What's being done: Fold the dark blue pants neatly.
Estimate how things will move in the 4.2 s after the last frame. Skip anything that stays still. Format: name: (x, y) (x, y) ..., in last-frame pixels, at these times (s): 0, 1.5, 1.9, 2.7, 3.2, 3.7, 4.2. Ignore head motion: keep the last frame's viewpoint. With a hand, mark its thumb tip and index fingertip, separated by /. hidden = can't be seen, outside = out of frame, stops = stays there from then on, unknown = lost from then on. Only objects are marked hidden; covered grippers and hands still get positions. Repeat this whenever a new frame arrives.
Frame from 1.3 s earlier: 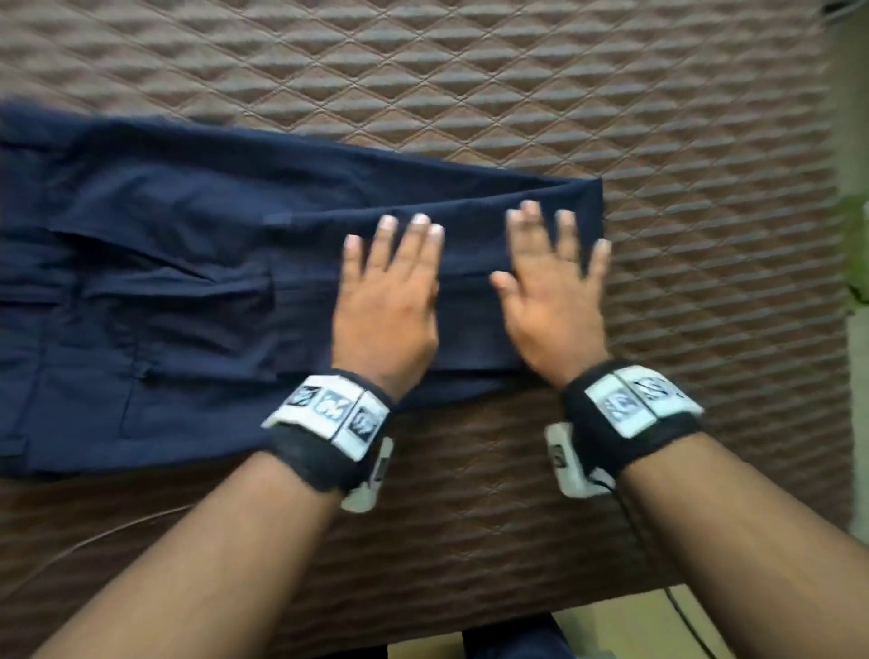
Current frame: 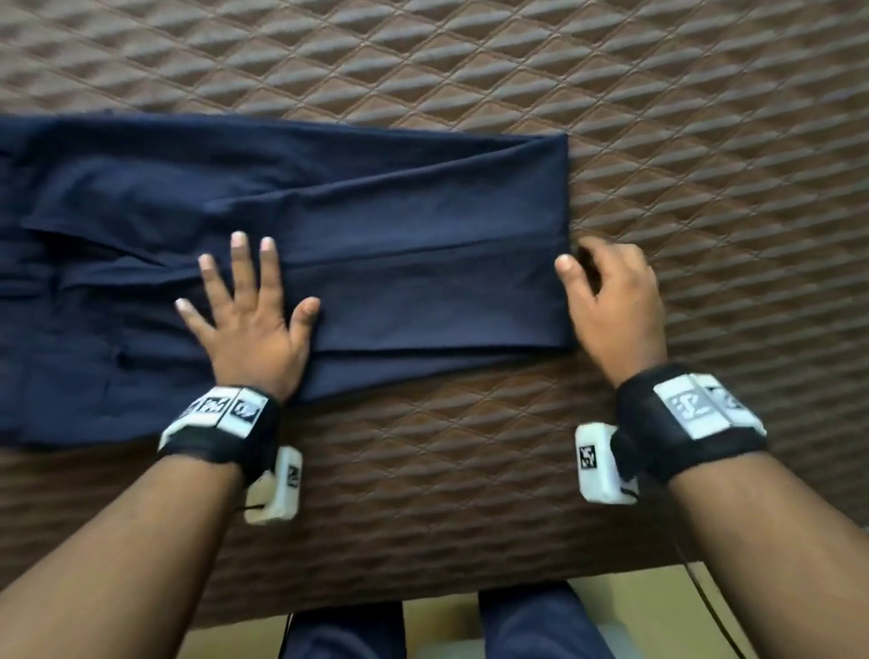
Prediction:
dark blue pants: (278, 265) (201, 253) (199, 254) (123, 269) stops
left hand: (318, 301)/(273, 249) (26, 315)/outside (121, 317)/(102, 256) (173, 277)/(144, 215) (173, 243)/(152, 178) (189, 257)/(156, 193) (201, 338)/(165, 277)
right hand: (566, 255)/(582, 245) (184, 359)/(208, 295) (141, 376)/(153, 310) (166, 284)/(200, 223) (136, 221)/(145, 165) (170, 232)/(171, 167) (220, 356)/(212, 290)

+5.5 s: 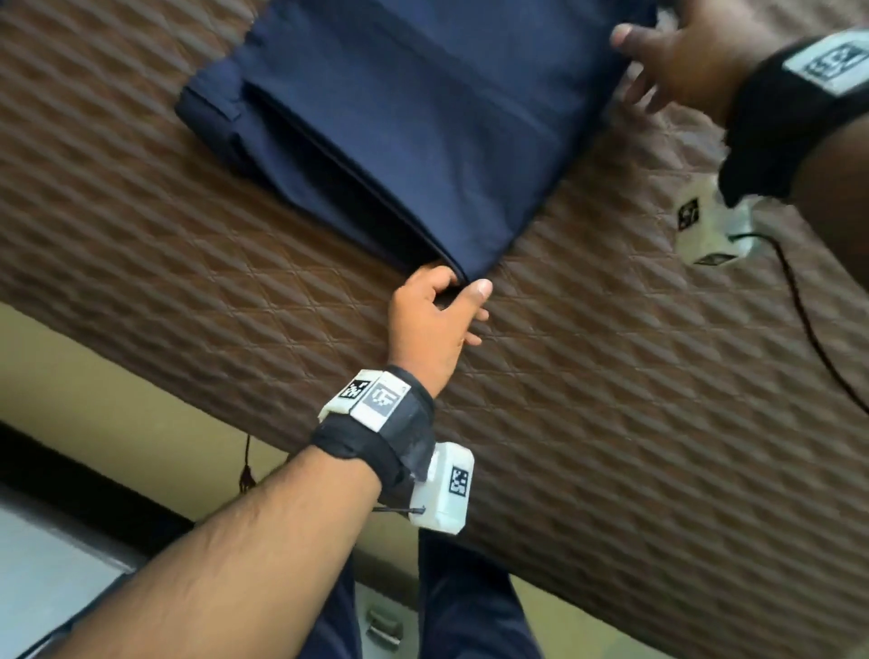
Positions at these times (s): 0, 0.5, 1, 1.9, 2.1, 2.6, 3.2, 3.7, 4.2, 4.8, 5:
dark blue pants: (434, 88) (433, 225) (436, 228) (441, 237) (440, 240) (442, 241) (433, 237) (429, 228) (425, 221) stops
left hand: (483, 284)/(480, 284) (335, 378)/(312, 376) (315, 374)/(295, 382) (290, 379)/(297, 375) (313, 378)/(304, 378) (303, 388)/(289, 383) (344, 263)/(326, 279) (346, 146)/(326, 143) (382, 172)/(375, 102) (406, 345)/(385, 262) (334, 303)/(248, 248)
right hand: (614, 31)/(624, 9) (556, 406)/(560, 371) (567, 407)/(548, 372) (554, 385)/(553, 359) (552, 388)/(551, 386) (562, 410)/(558, 375) (534, 279)/(536, 263) (545, 154)/(539, 167) (457, 160)/(486, 111) (502, 357)/(552, 300) (597, 343)/(636, 311)

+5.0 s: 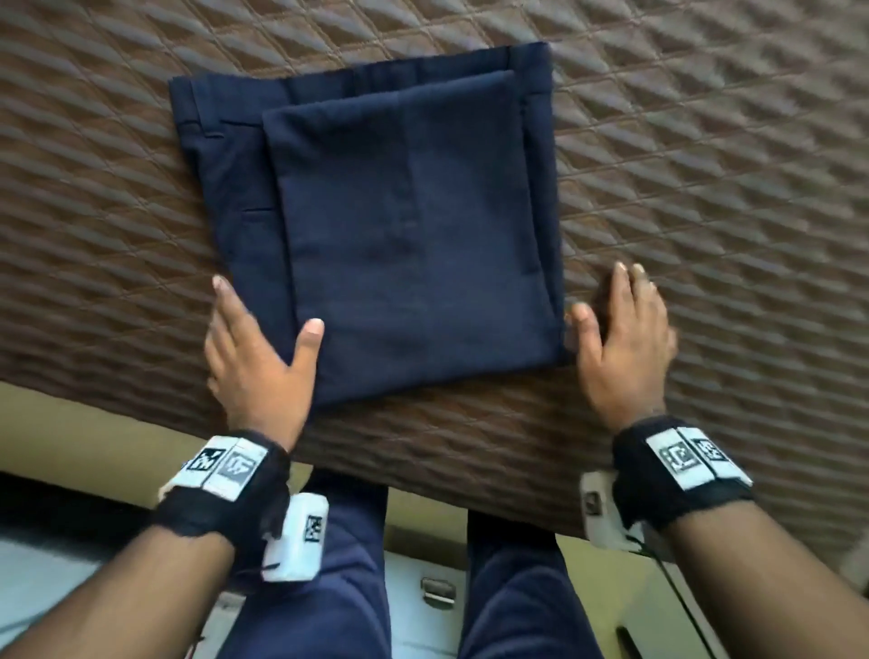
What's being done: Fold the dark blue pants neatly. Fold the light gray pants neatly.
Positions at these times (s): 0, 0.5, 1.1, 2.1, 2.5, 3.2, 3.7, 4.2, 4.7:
dark blue pants: (387, 224) (576, 212) outside outside stops
light gray pants: hidden outside outside outside outside outside outside (474, 188) (479, 142)
left hand: (316, 318)/(220, 283) (464, 264)/(463, 225) outside (740, 77)/(765, 7) (212, 142)/(166, 48) (68, 182)/(4, 89) (116, 245)/(74, 208) (525, 420)/(527, 377) (528, 342)/(566, 302)
right hand: (578, 307)/(613, 265) (683, 233)/(707, 199) outside (835, 82)/(866, 40) outside outside (367, 186)/(385, 182) (644, 440)/(654, 390) (739, 410)/(724, 397)

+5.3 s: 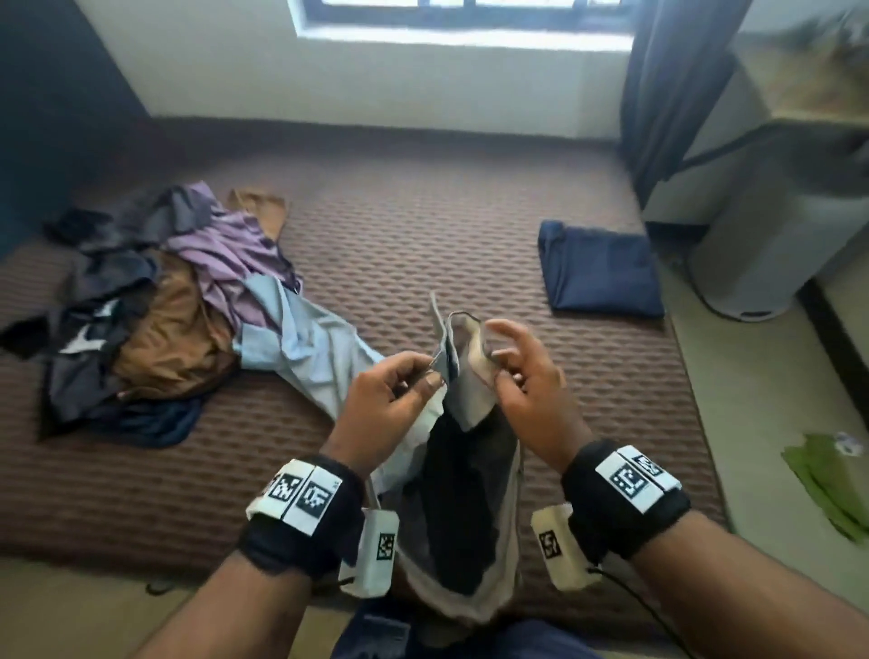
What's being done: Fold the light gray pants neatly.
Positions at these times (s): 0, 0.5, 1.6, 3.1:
light gray pants: (401, 428) (351, 385) (382, 372) (408, 417)
left hand: (439, 374)/(442, 371) (264, 297)/(279, 274) (370, 275)/(384, 229) (416, 332)/(413, 339)
right hand: (500, 375)/(482, 335) (506, 276)/(468, 252) (423, 304)/(417, 274) (435, 327)/(429, 318)

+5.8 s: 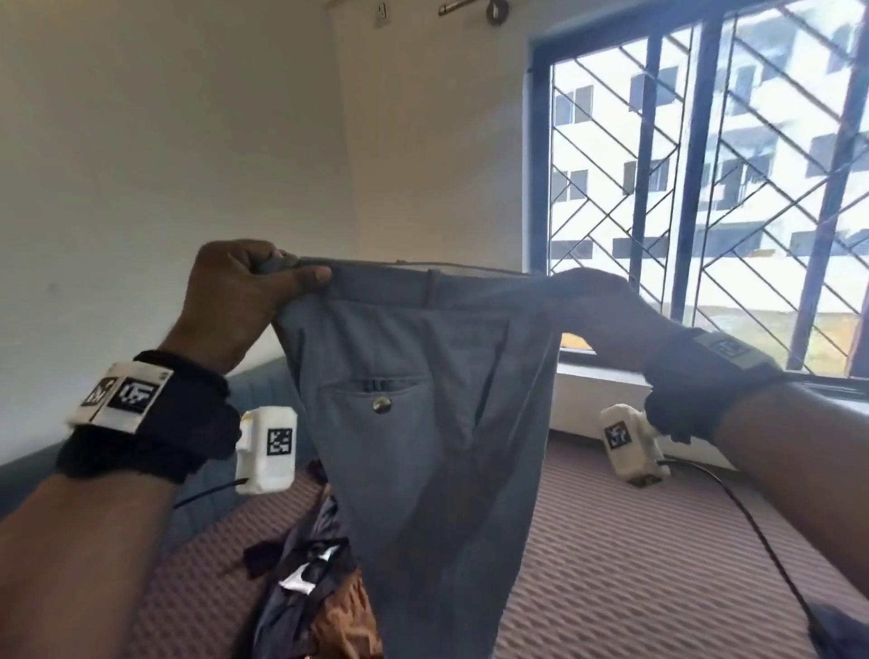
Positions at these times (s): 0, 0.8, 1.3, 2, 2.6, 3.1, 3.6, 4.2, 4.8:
light gray pants: (428, 462) outside outside outside outside outside outside outside outside
left hand: (327, 269)/(269, 295) outside outside outside outside outside outside outside (680, 641)/(718, 625)
right hand: (555, 302)/(549, 277) outside outside outside outside outside outside outside outside/(706, 630)

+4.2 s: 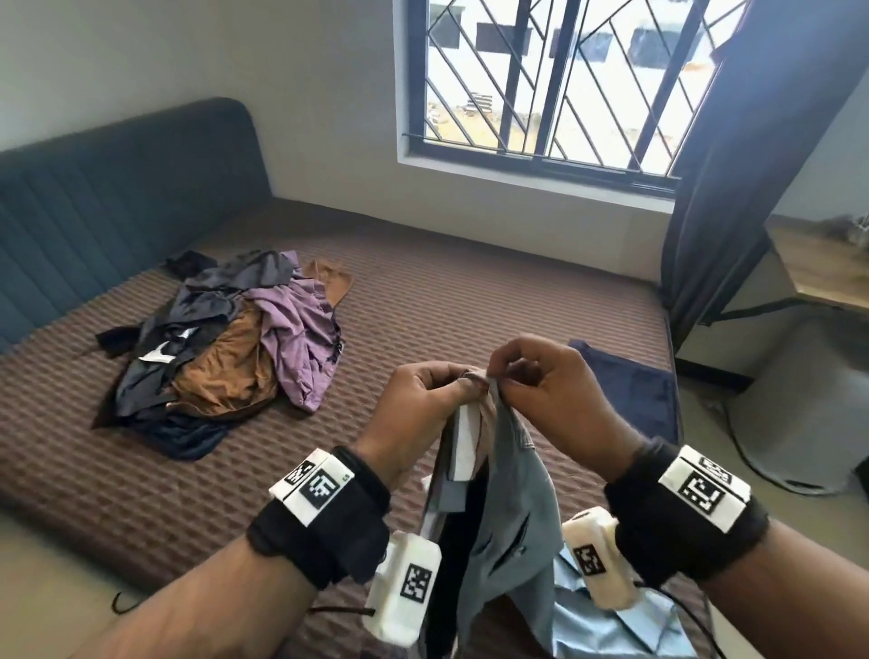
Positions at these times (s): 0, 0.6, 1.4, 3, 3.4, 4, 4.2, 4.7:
light gray pants: (509, 537) (356, 410) (370, 371) (401, 356) (408, 330) (414, 401) (388, 456) (422, 467)
left hand: (477, 382)/(488, 383) (345, 301)/(366, 284) (345, 186)/(352, 187) (224, 219)/(243, 240) (239, 154)/(253, 173) (194, 266)/(209, 273) (193, 303)/(203, 310) (365, 409)/(363, 385)
right hand: (498, 382)/(488, 371) (368, 315)/(366, 293) (436, 407)/(426, 375) (670, 448)/(661, 444) (663, 439)/(657, 431) (651, 476)/(645, 481) (657, 547)/(642, 541) (566, 540)/(554, 532)

